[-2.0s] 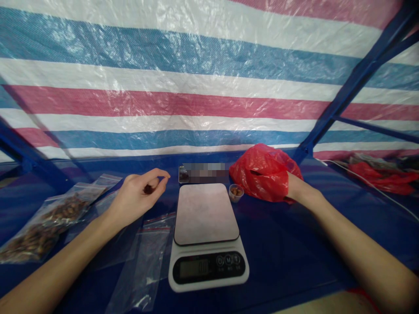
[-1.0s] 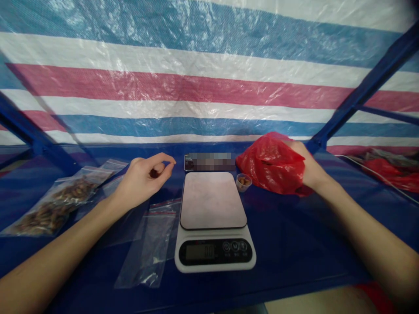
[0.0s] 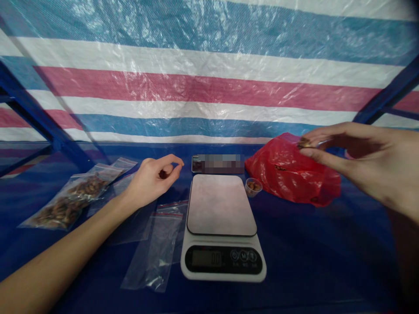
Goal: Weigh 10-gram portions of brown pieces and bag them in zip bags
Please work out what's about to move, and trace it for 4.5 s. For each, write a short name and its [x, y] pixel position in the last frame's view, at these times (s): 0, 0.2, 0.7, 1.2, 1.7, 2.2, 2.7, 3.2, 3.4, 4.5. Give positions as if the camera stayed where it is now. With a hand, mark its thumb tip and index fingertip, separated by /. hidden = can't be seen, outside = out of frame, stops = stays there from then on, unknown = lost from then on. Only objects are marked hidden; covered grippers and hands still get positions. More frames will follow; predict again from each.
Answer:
pinch of brown pieces: [304, 143] [267, 171] [253, 181] [254, 182] [255, 184] [256, 185] [257, 185] [256, 185] [256, 185] hidden
right hand: [303, 151]/[307, 142] [268, 177]/[266, 170] [253, 186]/[249, 183] [253, 187]/[247, 184] [254, 187]/[249, 187] [255, 188]/[249, 189] [263, 186]/[255, 186] [264, 180]/[254, 183] [259, 181]/[244, 178] [254, 185]/[248, 187]

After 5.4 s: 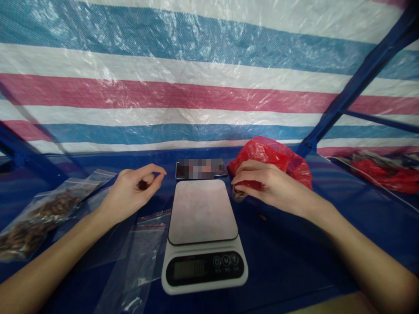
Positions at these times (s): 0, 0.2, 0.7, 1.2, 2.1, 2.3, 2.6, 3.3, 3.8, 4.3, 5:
small clear plastic cup: [238, 194] [238, 194] [238, 194] [238, 194] [238, 194] [238, 194] [238, 194] [238, 194] [238, 194] [236, 177] [206, 198]
single brown piece: [263, 217] [263, 217] [263, 217] [262, 215] [239, 184] hidden hidden hidden hidden hidden hidden
right hand: [237, 187]/[234, 189] [237, 187]/[237, 191] [260, 212]/[260, 211] [259, 219]/[266, 217] [241, 186]/[240, 187] [243, 180]/[240, 182] [268, 287]/[235, 266] [260, 260]/[234, 268] [247, 195]/[233, 170] [237, 185]/[228, 157] [211, 210]/[199, 168]

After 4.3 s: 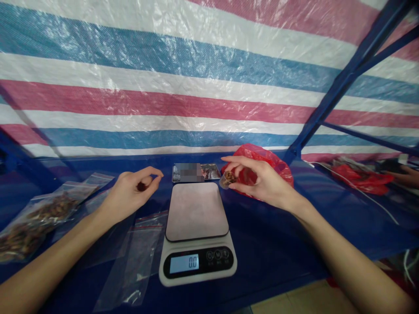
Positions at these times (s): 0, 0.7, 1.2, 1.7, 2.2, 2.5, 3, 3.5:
small clear plastic cup: [227, 180] [200, 199] stops
pinch of brown pieces: hidden hidden hidden hidden hidden hidden [260, 148] [204, 188]
right hand: [228, 187]/[220, 162] [205, 209]/[195, 171] [268, 144]/[273, 157] [245, 171]/[255, 177] unknown

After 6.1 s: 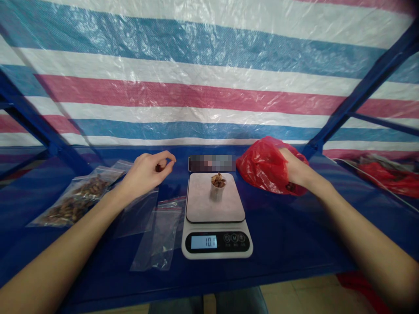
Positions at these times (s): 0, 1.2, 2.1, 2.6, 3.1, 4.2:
clear zip bag: hidden [159, 176] [201, 200] [200, 178] hidden hidden
left hand: [174, 166]/[175, 166] [158, 163]/[154, 165] [191, 192]/[219, 173] [195, 197]/[210, 152] [207, 203]/[225, 185] [205, 195]/[215, 188]
right hand: [260, 164]/[269, 168] [272, 151]/[270, 153] [213, 218]/[202, 211] [206, 195]/[203, 197] [201, 228]/[192, 228] [191, 231]/[191, 221]

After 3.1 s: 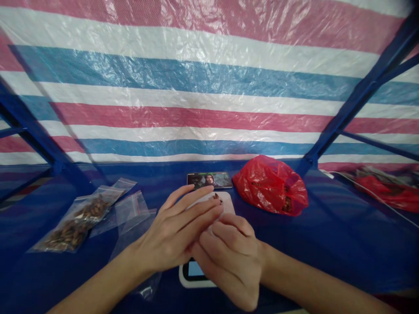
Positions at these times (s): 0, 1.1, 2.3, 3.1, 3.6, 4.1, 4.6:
small clear plastic cup: [217, 202] [217, 202] [217, 202] [215, 206] [215, 205] [215, 202] [208, 196]
clear zip bag: hidden hidden [193, 212] [187, 194] [190, 202] [192, 202] [196, 204]
left hand: [203, 229]/[220, 210] [202, 219]/[212, 212] [195, 196]/[205, 192] [188, 178]/[192, 177] [191, 182]/[193, 182] [191, 183]/[194, 184] [194, 190]/[201, 188]
right hand: [198, 256]/[190, 255] [188, 257]/[189, 246] [216, 225]/[210, 223] [216, 212]/[212, 197] [213, 220]/[217, 207] [213, 212]/[216, 203] [206, 203]/[208, 197]

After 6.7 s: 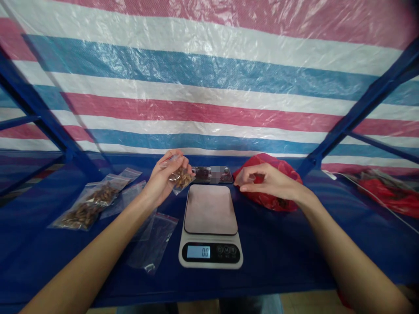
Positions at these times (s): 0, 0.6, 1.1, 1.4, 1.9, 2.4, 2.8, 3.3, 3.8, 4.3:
small clear plastic cup: [242, 188] [246, 202] hidden hidden hidden hidden hidden hidden hidden hidden
clear zip bag: [181, 178] [183, 180] [199, 200] [203, 204] [209, 199] [208, 204] [214, 207] [211, 206] [213, 207] [215, 209]
left hand: [187, 158]/[182, 155] [196, 163]/[186, 165] [218, 189]/[205, 171] [222, 194]/[209, 173] [225, 195]/[212, 177] [210, 182]/[210, 197] [207, 182]/[206, 197] [211, 181]/[208, 195] [212, 185]/[209, 200] [215, 187]/[211, 204]
right hand: [239, 188]/[248, 189] [242, 190]/[250, 196] [210, 184]/[220, 196] [216, 190]/[222, 197] [221, 180]/[226, 196] [212, 191]/[216, 206] [219, 185]/[224, 199] [218, 183]/[224, 199] [218, 187]/[222, 202] [219, 189]/[225, 206]

